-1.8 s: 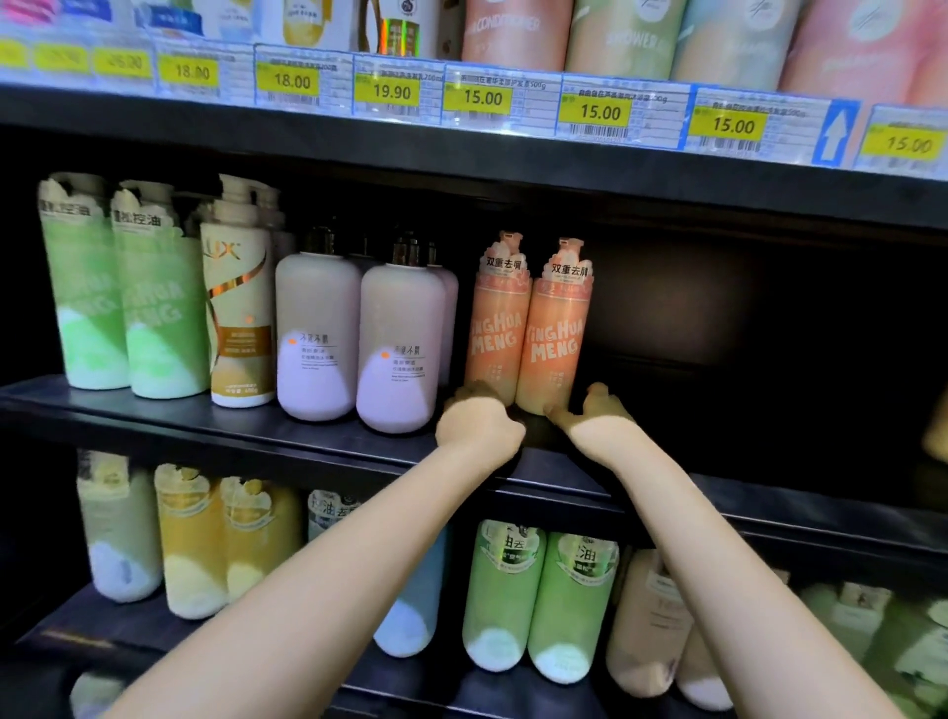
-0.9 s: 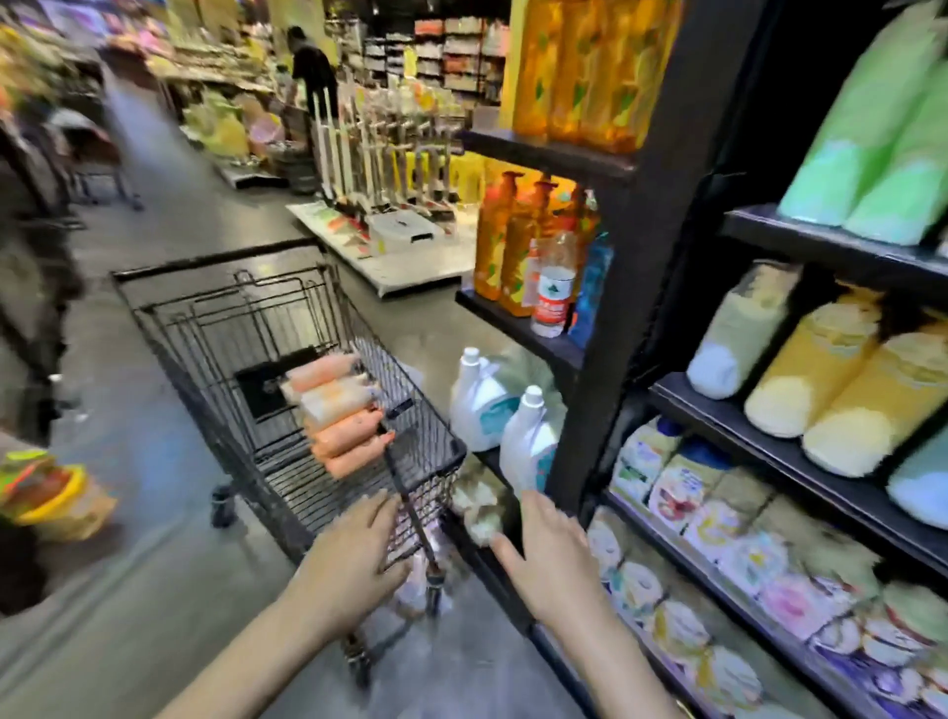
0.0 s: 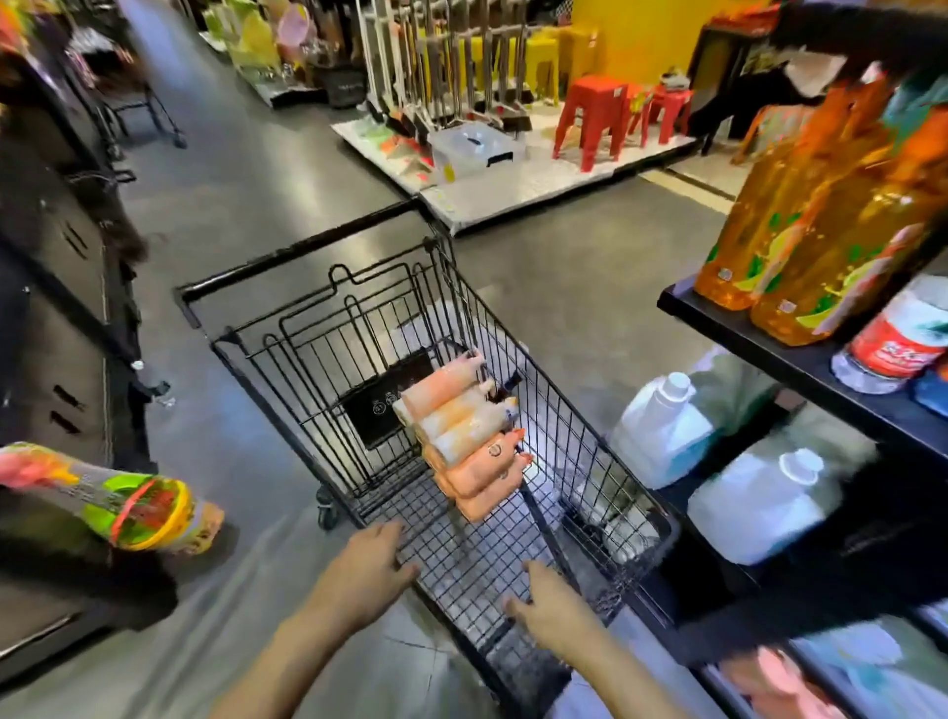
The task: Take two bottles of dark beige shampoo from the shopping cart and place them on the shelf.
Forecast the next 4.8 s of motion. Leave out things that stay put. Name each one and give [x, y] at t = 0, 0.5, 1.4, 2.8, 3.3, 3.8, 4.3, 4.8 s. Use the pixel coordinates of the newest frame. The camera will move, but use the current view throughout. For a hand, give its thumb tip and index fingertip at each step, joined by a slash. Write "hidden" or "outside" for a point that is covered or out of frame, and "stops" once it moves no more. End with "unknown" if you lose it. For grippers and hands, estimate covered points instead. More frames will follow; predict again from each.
tall pink pump bottle: [440, 388] [440, 388] [441, 385] outside hidden hidden hidden hidden
left hand: [423, 558]/[404, 526] [417, 402]/[407, 392] [439, 405]/[429, 396] outside unknown
right hand: [500, 597]/[520, 567] [447, 449]/[465, 476] [452, 430]/[475, 442] unknown

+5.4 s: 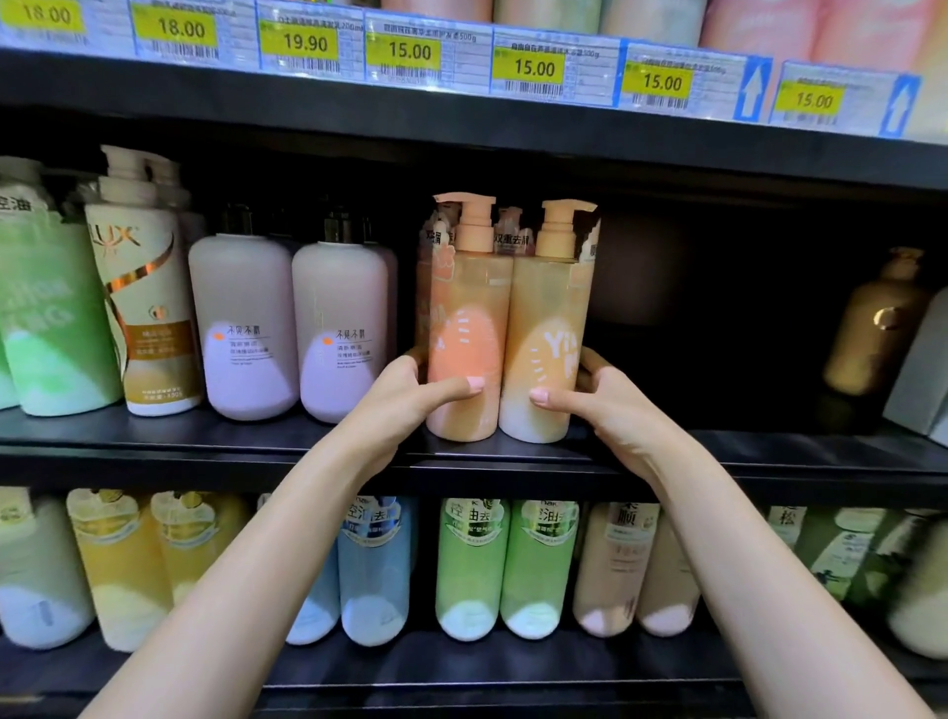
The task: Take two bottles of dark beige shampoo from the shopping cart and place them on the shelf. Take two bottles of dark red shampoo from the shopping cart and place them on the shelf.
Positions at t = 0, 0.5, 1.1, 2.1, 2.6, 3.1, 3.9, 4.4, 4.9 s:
tall pink pump bottle: [468, 334] [469, 338] [460, 335] [448, 317] stops
tall beige and white pump bottle: [545, 341] [548, 343] [543, 342] [513, 322] stops
left hand: [485, 388]/[469, 359] [488, 397]/[470, 363] [480, 381]/[432, 339] [461, 361]/[423, 335] [470, 432]/[429, 376] outside unknown
right hand: [525, 403]/[537, 356] [528, 396]/[531, 366] [535, 404]/[536, 356] [494, 376]/[517, 345] [521, 393]/[562, 389] outside unknown

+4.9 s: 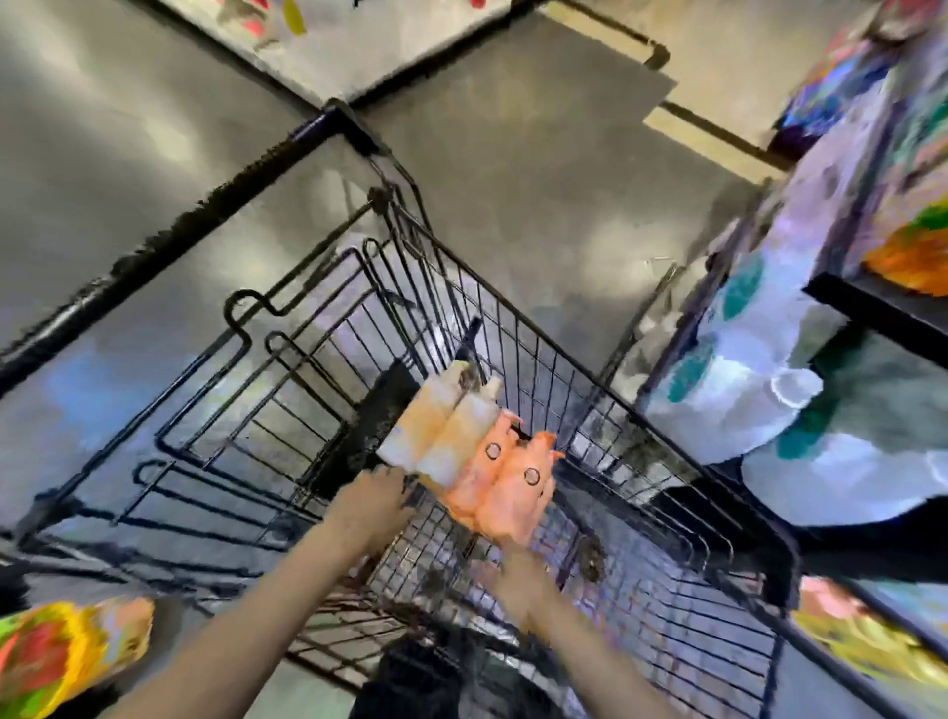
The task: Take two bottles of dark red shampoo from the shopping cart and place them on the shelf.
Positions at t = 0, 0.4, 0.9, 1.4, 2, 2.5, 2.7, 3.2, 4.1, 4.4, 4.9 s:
tall beige and white pump bottle: [421, 422] [428, 413] [429, 410] [431, 454] [667, 661] outside outside hidden hidden hidden hidden
tall beige and white pump bottle: [458, 439] [463, 433] [476, 465] [522, 508] outside outside outside hidden hidden hidden hidden
left hand: [415, 505]/[399, 473] [401, 437]/[398, 415] [425, 438]/[405, 411] [442, 477]/[410, 456] outside/[652, 654] outside outside unknown
right hand: [474, 560]/[496, 535] [427, 426]/[467, 441] [464, 467]/[486, 459] [511, 517]/[532, 507] outside/[718, 716] outside outside unknown

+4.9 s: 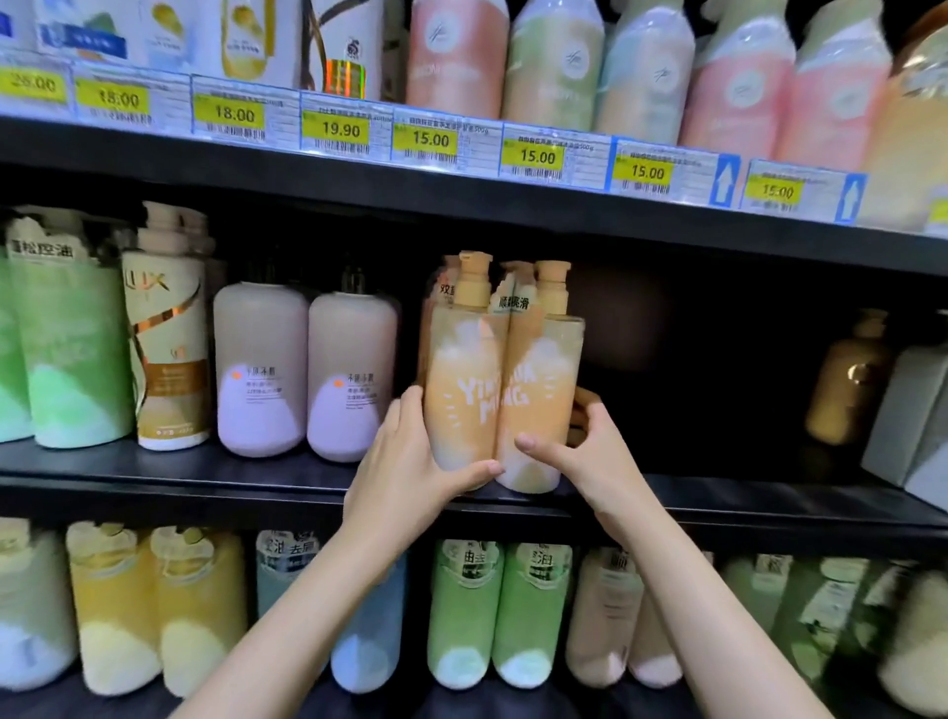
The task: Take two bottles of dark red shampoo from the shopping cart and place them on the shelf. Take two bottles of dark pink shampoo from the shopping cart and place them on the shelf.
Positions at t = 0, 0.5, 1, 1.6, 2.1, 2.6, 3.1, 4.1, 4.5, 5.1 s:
tall beige and white pump bottle: [462, 385] [454, 387] [446, 387] [443, 383] [449, 381] [448, 393] stops
left hand: [505, 466]/[436, 394] [474, 452]/[418, 396] [471, 458]/[416, 400] [467, 457]/[409, 391] [459, 455]/[417, 390] [438, 488]/[398, 414] outside unknown
right hand: [512, 442]/[552, 387] [518, 461]/[546, 395] [511, 470]/[546, 396] [505, 467]/[529, 418] [509, 466]/[521, 422] [510, 457]/[556, 405] outside unknown

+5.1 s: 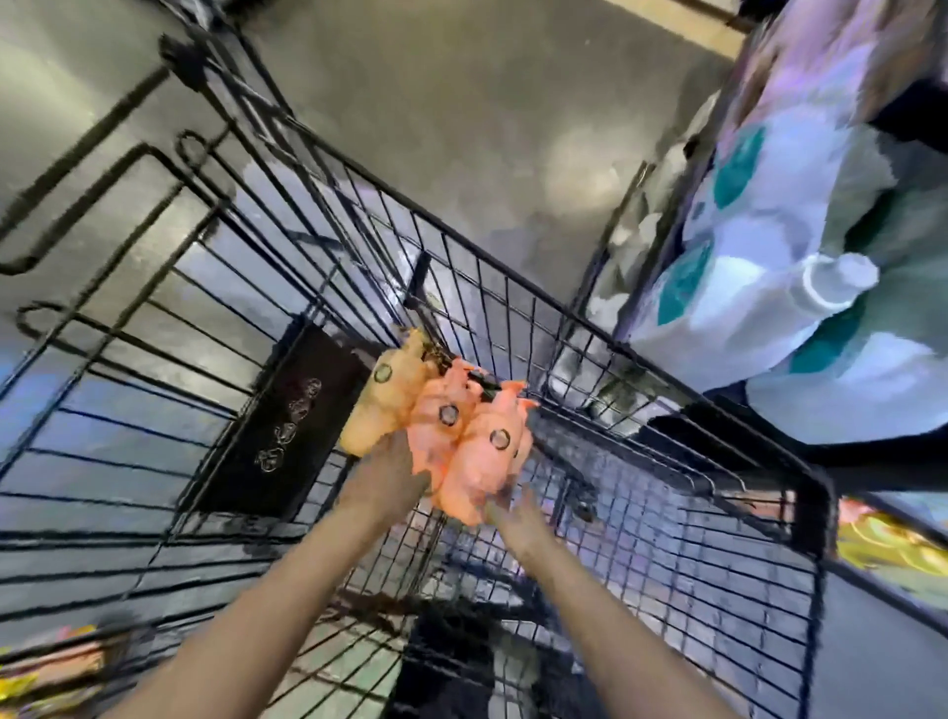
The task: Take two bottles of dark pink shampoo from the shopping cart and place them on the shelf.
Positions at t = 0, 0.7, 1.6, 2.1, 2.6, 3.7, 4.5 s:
rounded peach KYIO pump bottle: [440, 422] [443, 418] [757, 701] outside hidden hidden hidden
rounded peach KYIO pump bottle: [486, 458] [535, 523] outside hidden hidden hidden hidden
left hand: [423, 472]/[400, 444] [462, 460]/[409, 414] outside/[734, 687] outside unknown
right hand: [480, 502]/[497, 492] [513, 534]/[537, 524] outside unknown

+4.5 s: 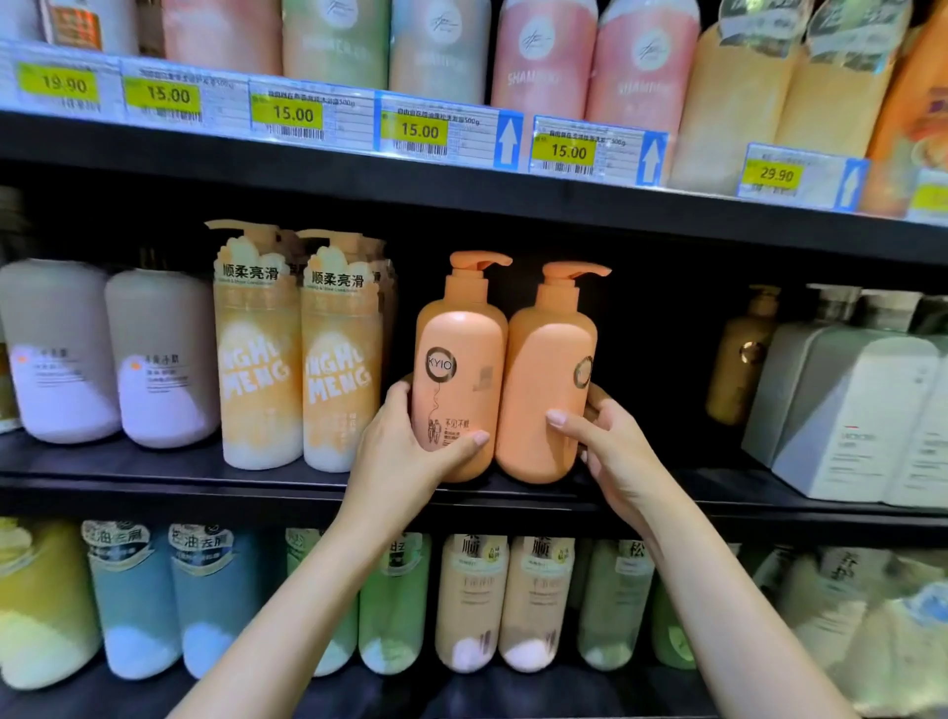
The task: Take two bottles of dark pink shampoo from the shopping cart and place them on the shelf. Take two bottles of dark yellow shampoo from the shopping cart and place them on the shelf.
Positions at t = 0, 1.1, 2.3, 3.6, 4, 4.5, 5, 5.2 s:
rounded peach KYIO pump bottle: [458, 383] [454, 377] [446, 345] hidden hidden hidden hidden hidden
rounded peach KYIO pump bottle: [545, 388] [538, 383] [509, 352] hidden hidden hidden hidden hidden
left hand: [488, 436]/[436, 388] [480, 428]/[427, 393] [462, 383]/[424, 351] unknown
right hand: [531, 422]/[550, 381] [530, 431]/[560, 378] [502, 384]/[514, 352] unknown

